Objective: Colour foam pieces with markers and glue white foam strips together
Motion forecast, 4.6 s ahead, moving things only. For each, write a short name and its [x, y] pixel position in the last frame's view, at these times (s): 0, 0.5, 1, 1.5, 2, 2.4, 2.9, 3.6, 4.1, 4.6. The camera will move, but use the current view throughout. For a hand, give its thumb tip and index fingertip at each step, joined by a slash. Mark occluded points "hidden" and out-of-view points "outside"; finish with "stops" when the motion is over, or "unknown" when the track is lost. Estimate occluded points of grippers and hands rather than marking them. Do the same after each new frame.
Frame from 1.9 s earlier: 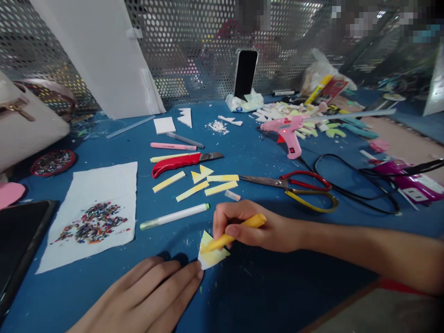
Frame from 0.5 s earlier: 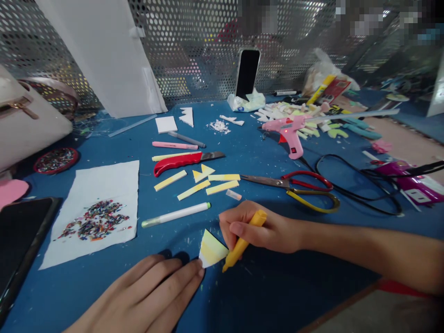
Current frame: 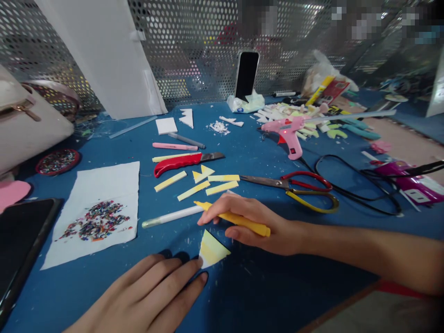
yellow marker: [233, 218] [232, 229] [232, 229] [232, 229] [233, 233] [234, 235] stops
yellow-green foam triangle: [212, 250] [211, 250] [211, 249] [213, 253] [214, 260] [216, 265] [215, 267] [215, 269] stops
left hand: [175, 298]/[207, 280] [176, 302]/[204, 277] [167, 286]/[199, 270] [171, 286]/[198, 265] [171, 282]/[197, 262] [173, 284]/[198, 263] stops
right hand: [227, 238]/[206, 226] [221, 246]/[206, 234] [220, 243]/[206, 235] [220, 243]/[207, 234] [222, 244]/[208, 239] [223, 248]/[208, 242] [224, 250]/[208, 244] [224, 252]/[208, 247] stops

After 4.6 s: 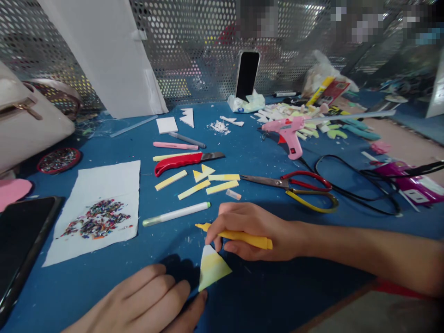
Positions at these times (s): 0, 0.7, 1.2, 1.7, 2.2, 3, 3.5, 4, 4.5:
yellow marker: [235, 235] [239, 241] [236, 221] [235, 223] [239, 218] [249, 232] [251, 240] [252, 241] [248, 232]
yellow-green foam triangle: [212, 268] [201, 250] [204, 248] [202, 254] stops
left hand: [181, 313]/[206, 300] [175, 284]/[194, 263] unknown
right hand: [225, 250]/[209, 246] [228, 259]/[213, 255] [223, 229]/[210, 226] [224, 232]/[211, 231] [231, 228]/[211, 218] [222, 238]/[227, 239] [222, 242]/[233, 242] [223, 247]/[235, 248] [222, 239]/[227, 243]

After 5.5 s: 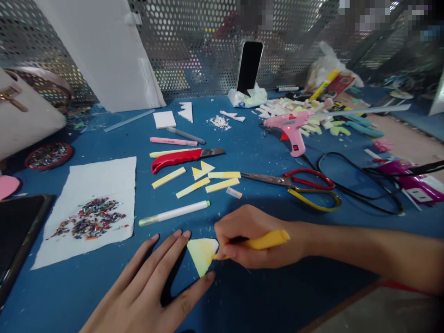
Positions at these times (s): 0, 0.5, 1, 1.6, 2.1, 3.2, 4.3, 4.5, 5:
yellow marker: [251, 245] [249, 233] [249, 235] [249, 236] [251, 236] [247, 228] [250, 224] stops
right hand: [226, 262]/[234, 261] [220, 241]/[227, 244] [220, 250]/[227, 249] [219, 245]/[224, 248] [218, 244]/[227, 249] [219, 235]/[233, 241] [221, 226]/[236, 239] stops

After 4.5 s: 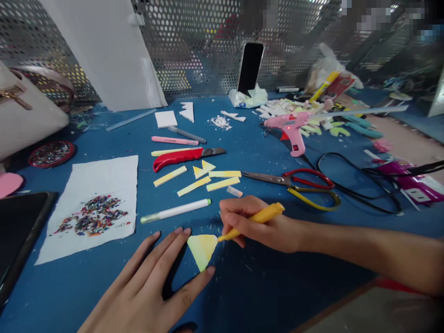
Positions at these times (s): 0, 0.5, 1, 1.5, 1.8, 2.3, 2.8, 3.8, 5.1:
right hand: [222, 220]/[237, 233] [222, 219]/[237, 233] [222, 221]/[238, 233] [222, 227]/[236, 232] [221, 237]/[237, 239] [221, 238]/[236, 242] [221, 239]/[236, 242] [221, 231]/[235, 235] [222, 224]/[237, 232]

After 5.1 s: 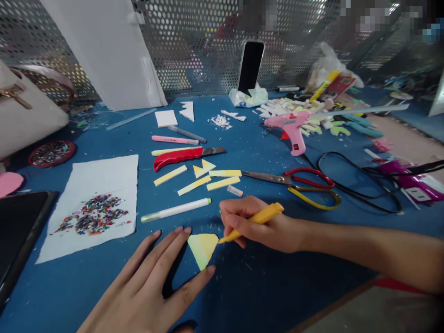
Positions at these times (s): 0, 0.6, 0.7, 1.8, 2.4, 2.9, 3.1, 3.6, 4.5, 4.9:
right hand: [222, 222]/[238, 231] [220, 234]/[232, 234] [220, 234]/[232, 234] [220, 230]/[235, 233] [221, 226]/[234, 231] [220, 230]/[234, 232] [223, 227]/[235, 231] [222, 221]/[239, 229] [225, 225]/[238, 231] [224, 228]/[237, 233]

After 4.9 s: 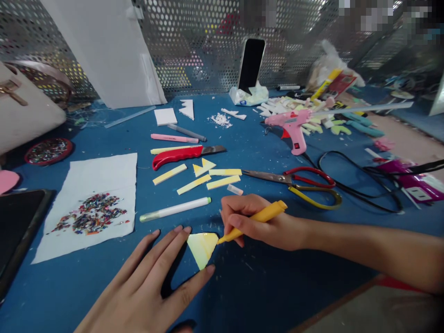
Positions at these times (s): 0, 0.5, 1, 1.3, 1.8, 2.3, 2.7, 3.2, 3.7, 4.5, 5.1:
right hand: [224, 228]/[237, 233] [223, 231]/[238, 234] [220, 223]/[239, 229] [222, 225]/[238, 232] [222, 229]/[235, 235] [221, 227]/[235, 234] [221, 229]/[236, 235] [222, 219]/[236, 231] [223, 218]/[239, 232] [221, 227]/[237, 233] [222, 221]/[239, 230]

